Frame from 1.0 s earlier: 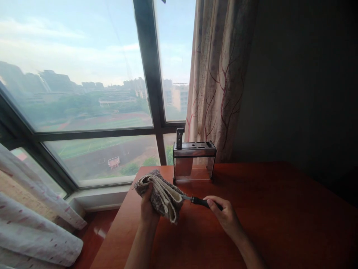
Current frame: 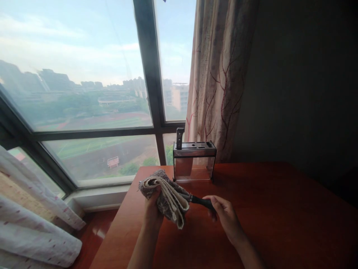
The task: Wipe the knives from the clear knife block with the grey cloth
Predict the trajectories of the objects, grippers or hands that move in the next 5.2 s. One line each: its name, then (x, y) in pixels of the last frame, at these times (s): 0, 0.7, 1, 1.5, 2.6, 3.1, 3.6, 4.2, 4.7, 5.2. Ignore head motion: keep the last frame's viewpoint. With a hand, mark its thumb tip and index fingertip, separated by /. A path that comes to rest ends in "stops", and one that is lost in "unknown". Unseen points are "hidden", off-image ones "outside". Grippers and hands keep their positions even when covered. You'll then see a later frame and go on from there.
grey folded cloth: (167, 196) (180, 200) (179, 200) (179, 201) (182, 201) (168, 196) (180, 201) (172, 198) (167, 196) (172, 198)
left hand: (161, 187)/(161, 183) (181, 192)/(179, 187) (179, 193)/(178, 188) (180, 193)/(176, 187) (184, 194)/(180, 188) (169, 188)/(167, 184) (180, 193)/(178, 189) (171, 189)/(169, 187) (165, 188)/(165, 185) (171, 189)/(169, 185)
right hand: (212, 197)/(203, 202) (205, 207)/(200, 202) (203, 209)/(198, 203) (211, 198)/(201, 201) (207, 205)/(205, 200) (214, 203)/(210, 200) (210, 201)/(212, 218) (209, 202)/(207, 207) (218, 195)/(215, 211) (208, 208)/(207, 198)

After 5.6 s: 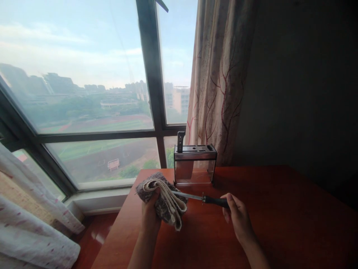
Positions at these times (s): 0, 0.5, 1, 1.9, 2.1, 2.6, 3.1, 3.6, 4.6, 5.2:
grey folded cloth: (162, 197) (161, 198) (158, 197) (157, 197) (161, 197) (181, 203) (171, 202) (187, 196) (222, 188) (221, 189)
black-handled sharpening steel: (194, 197) (196, 196) (186, 201) (182, 202) (177, 205) (180, 196) (165, 194) (174, 194) (211, 200) (207, 197)
left hand: (161, 190)/(159, 186) (159, 190)/(157, 185) (144, 192)/(150, 182) (147, 189)/(149, 181) (150, 189)/(153, 182) (177, 195)/(180, 193) (163, 191)/(166, 186) (183, 197)/(180, 185) (206, 215)/(205, 219) (199, 207)/(201, 216)
right hand: (228, 195)/(220, 202) (229, 194)/(230, 211) (213, 199)/(215, 215) (211, 201)/(212, 217) (203, 207)/(204, 220) (208, 203)/(204, 213) (202, 207)/(195, 217) (193, 208)/(189, 196) (231, 186)/(224, 184) (223, 184)/(223, 180)

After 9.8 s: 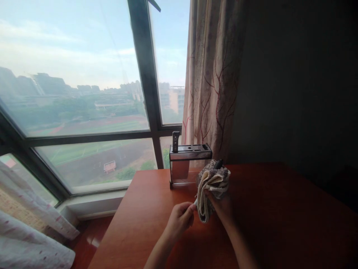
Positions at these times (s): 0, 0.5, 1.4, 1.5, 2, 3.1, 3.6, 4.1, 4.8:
grey folded cloth: (213, 187) (211, 189) (212, 196) (214, 193) (211, 190) (221, 188) (226, 187) (221, 186) (240, 190)
black-handled sharpening steel: (201, 197) (198, 194) (203, 196) (202, 195) (200, 196) (203, 195) (209, 202) (203, 199) (215, 207)
left hand: (196, 205)/(197, 215) (192, 202)/(196, 212) (194, 205)/(196, 214) (194, 204)/(196, 213) (195, 206)/(195, 211) (195, 207)/(196, 215) (200, 211)/(203, 221) (197, 208)/(198, 208) (202, 214)/(206, 226)
right hand: (206, 192)/(207, 187) (211, 188)/(209, 186) (218, 189)/(214, 189) (221, 188)/(215, 188) (212, 186)/(212, 182) unknown

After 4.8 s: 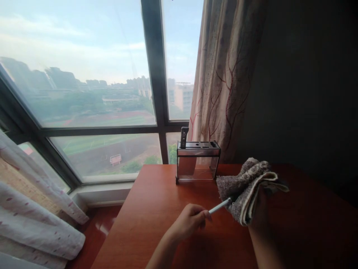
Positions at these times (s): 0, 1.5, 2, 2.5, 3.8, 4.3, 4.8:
grey folded cloth: (248, 189) (245, 187) (242, 185) (245, 189) hidden (229, 183) (232, 186)
black-handled sharpening steel: (222, 205) (212, 201) (210, 197) (218, 201) (218, 202) (216, 199) (214, 201)
left hand: (209, 211)/(212, 222) (202, 206)/(199, 218) (198, 203)/(197, 204) (207, 205)/(212, 219) (208, 210)/(208, 215) (210, 207)/(212, 217) (209, 210)/(210, 214)
right hand: (257, 184)/(245, 177) (251, 182)/(243, 176) (242, 179)/(244, 183) (257, 172)/(247, 166) unknown

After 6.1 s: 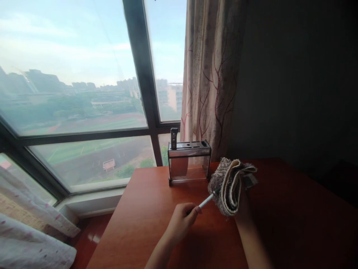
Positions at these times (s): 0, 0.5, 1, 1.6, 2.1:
grey folded cloth: hidden hidden hidden (198, 192) (197, 208)
black-handled sharpening steel: (208, 200) (195, 190) (187, 184) (201, 181) (198, 185)
left hand: (201, 208)/(202, 218) (192, 200)/(194, 207) (188, 194)/(188, 187) (198, 198)/(204, 194) (189, 176)/(192, 171)

